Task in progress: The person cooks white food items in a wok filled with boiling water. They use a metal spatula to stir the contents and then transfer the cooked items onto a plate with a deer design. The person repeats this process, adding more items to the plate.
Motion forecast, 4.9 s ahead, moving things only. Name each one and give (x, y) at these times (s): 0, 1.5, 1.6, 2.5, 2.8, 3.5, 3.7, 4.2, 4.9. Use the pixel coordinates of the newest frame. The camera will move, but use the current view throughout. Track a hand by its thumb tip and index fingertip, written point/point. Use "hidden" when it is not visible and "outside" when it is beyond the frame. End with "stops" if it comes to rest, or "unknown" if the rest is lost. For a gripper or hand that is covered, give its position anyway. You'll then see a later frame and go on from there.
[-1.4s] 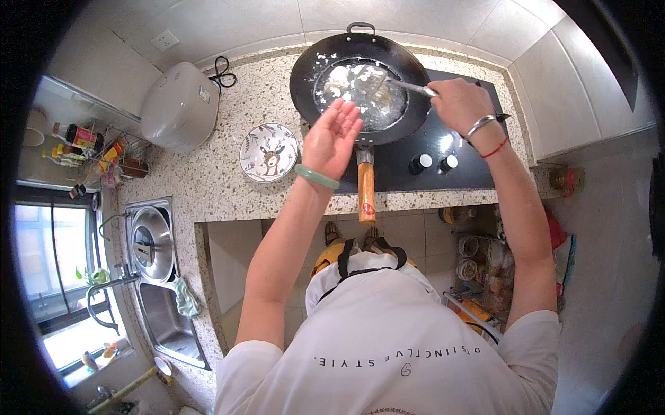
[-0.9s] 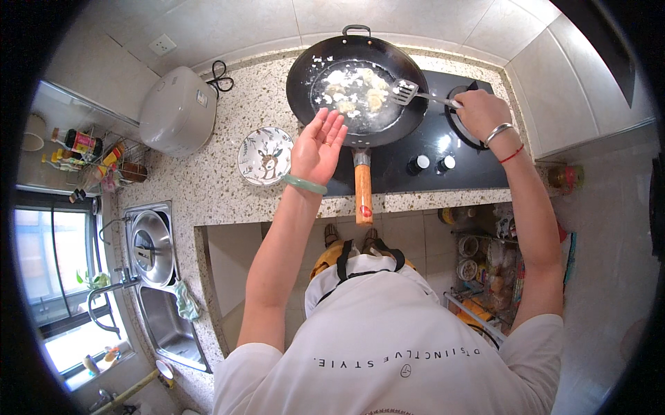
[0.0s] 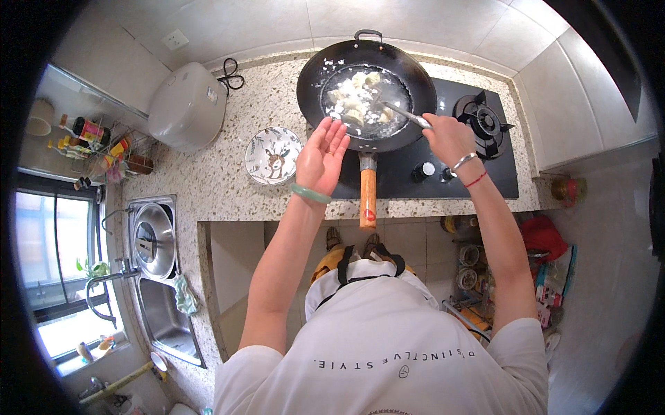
slotted metal spatula: (403, 113) (423, 123) (421, 122) (401, 125) (408, 105) (439, 125) (439, 127) (434, 127) (439, 127)
left hand: (322, 126)/(330, 120) (337, 127)/(341, 122) (338, 127)/(342, 122) (361, 149)/(372, 142) (377, 148)/(384, 142) (409, 143)/(412, 140) (410, 145)/(414, 142) (410, 139)/(414, 136) (376, 138)/(381, 131)
right hand: (427, 130)/(429, 121) (469, 162)/(472, 152) (467, 163)/(470, 153) (413, 157)/(403, 161) (434, 169)/(433, 164) (478, 167)/(482, 160) (478, 167)/(482, 160) (464, 160)/(467, 151) (479, 143)/(471, 133)

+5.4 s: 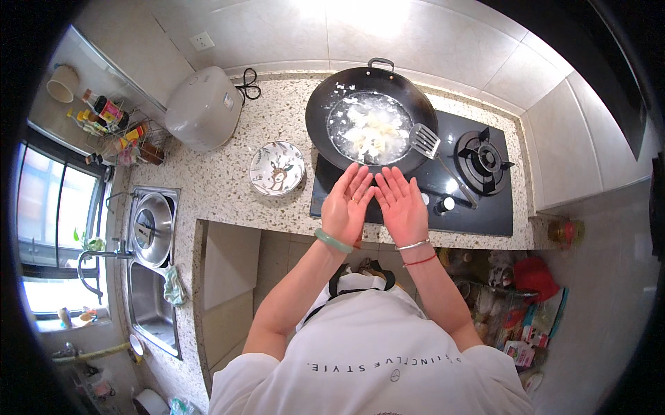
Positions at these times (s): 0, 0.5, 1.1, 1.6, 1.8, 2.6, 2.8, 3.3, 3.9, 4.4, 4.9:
left hand: (345, 175)/(356, 165) (344, 183)/(357, 174) (343, 189)/(354, 180) (342, 193)/(352, 181) (342, 194)/(352, 182) (341, 197)/(350, 185) stops
right hand: (415, 178)/(393, 169) (411, 195)/(393, 184) (410, 202)/(395, 190) (403, 202)/(390, 191) (402, 202)/(389, 191) (400, 204)/(388, 192) (399, 206)/(387, 194) (393, 209)/(383, 198) (390, 210)/(381, 198) unknown

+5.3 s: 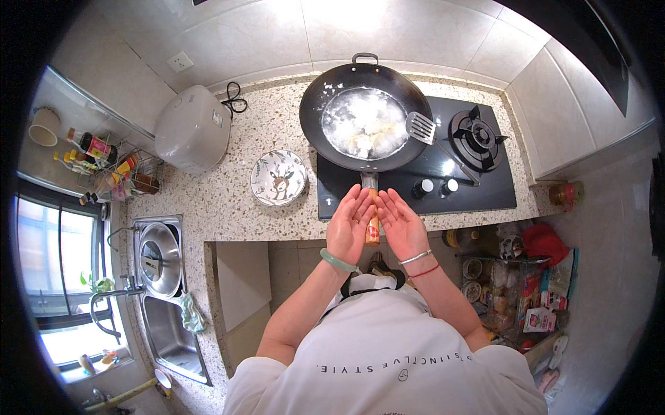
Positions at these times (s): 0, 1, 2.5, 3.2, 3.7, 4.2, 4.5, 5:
left hand: (351, 198)/(357, 186) (364, 203)/(364, 194) (372, 198)/(380, 201) stops
right hand: (400, 201)/(389, 191) (385, 212)/(383, 198) (376, 213)/(368, 203) (376, 213)/(369, 204) (376, 213)/(369, 203) (376, 213)/(369, 203) (376, 213)/(369, 204) (396, 198)/(392, 189)

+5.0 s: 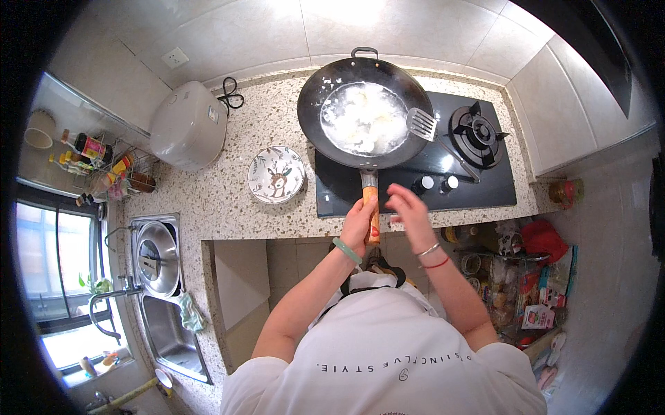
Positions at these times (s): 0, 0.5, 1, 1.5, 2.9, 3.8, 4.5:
slotted metal spatula: (441, 144) (440, 142) (437, 141) (436, 133) (415, 134) (381, 122) (428, 131)
right hand: (397, 196)/(392, 186) (459, 162)/(463, 155) (464, 173)/(466, 165) (477, 168)/(478, 160) (454, 136)/(465, 137) (409, 131)/(421, 138) (469, 129)/(485, 135)

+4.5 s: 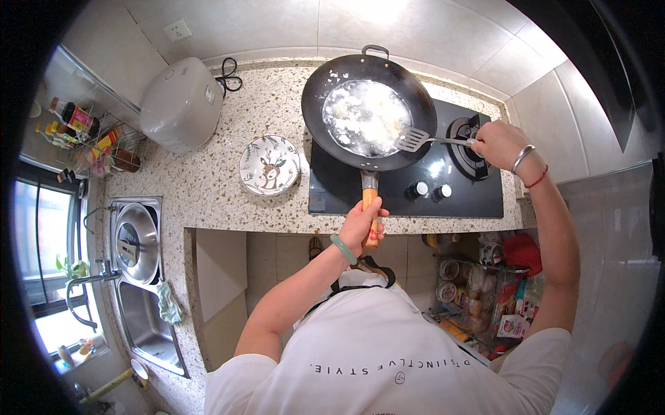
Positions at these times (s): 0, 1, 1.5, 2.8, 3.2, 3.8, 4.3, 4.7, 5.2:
slotted metal spatula: (436, 140) (398, 129) (389, 119) (434, 136) (421, 129) (404, 121) (404, 133) (438, 125) (435, 136)
right hand: (476, 144)/(489, 151) (425, 140)/(436, 147) (417, 130)/(427, 135) (467, 146)/(477, 148) (450, 143)/(459, 147) (429, 138)/(438, 141) (433, 145)/(441, 149) (475, 140)/(485, 145) (467, 148)/(477, 151)

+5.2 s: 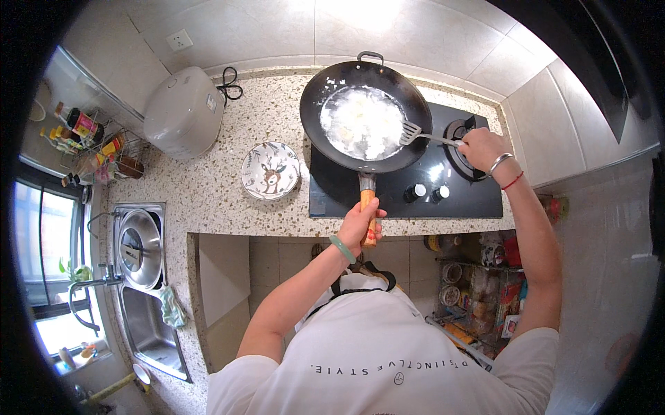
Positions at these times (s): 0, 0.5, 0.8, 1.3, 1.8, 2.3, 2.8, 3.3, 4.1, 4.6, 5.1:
slotted metal spatula: (430, 137) (411, 137) (401, 132) (392, 124) (413, 124) (419, 138) (438, 124) (439, 135) (404, 147) (399, 124) (407, 135)
left hand: (377, 199)/(377, 207) (377, 199)/(377, 207) (377, 199)/(377, 206) (377, 199)/(376, 206) (377, 199)/(377, 206) (377, 199)/(378, 207) (377, 199)/(377, 207) (377, 199)/(377, 206) (377, 199)/(376, 206) (370, 200)/(360, 186) (393, 202)/(392, 182)
right hand: (462, 147)/(472, 150) (437, 150)/(447, 153) (427, 145)/(436, 148) (420, 137)/(430, 141) (445, 136)/(458, 141) (463, 151)/(474, 158) (480, 140)/(482, 134) (478, 142)/(482, 142) (448, 154)/(452, 157) (447, 162)/(440, 145) (445, 177)/(440, 158)

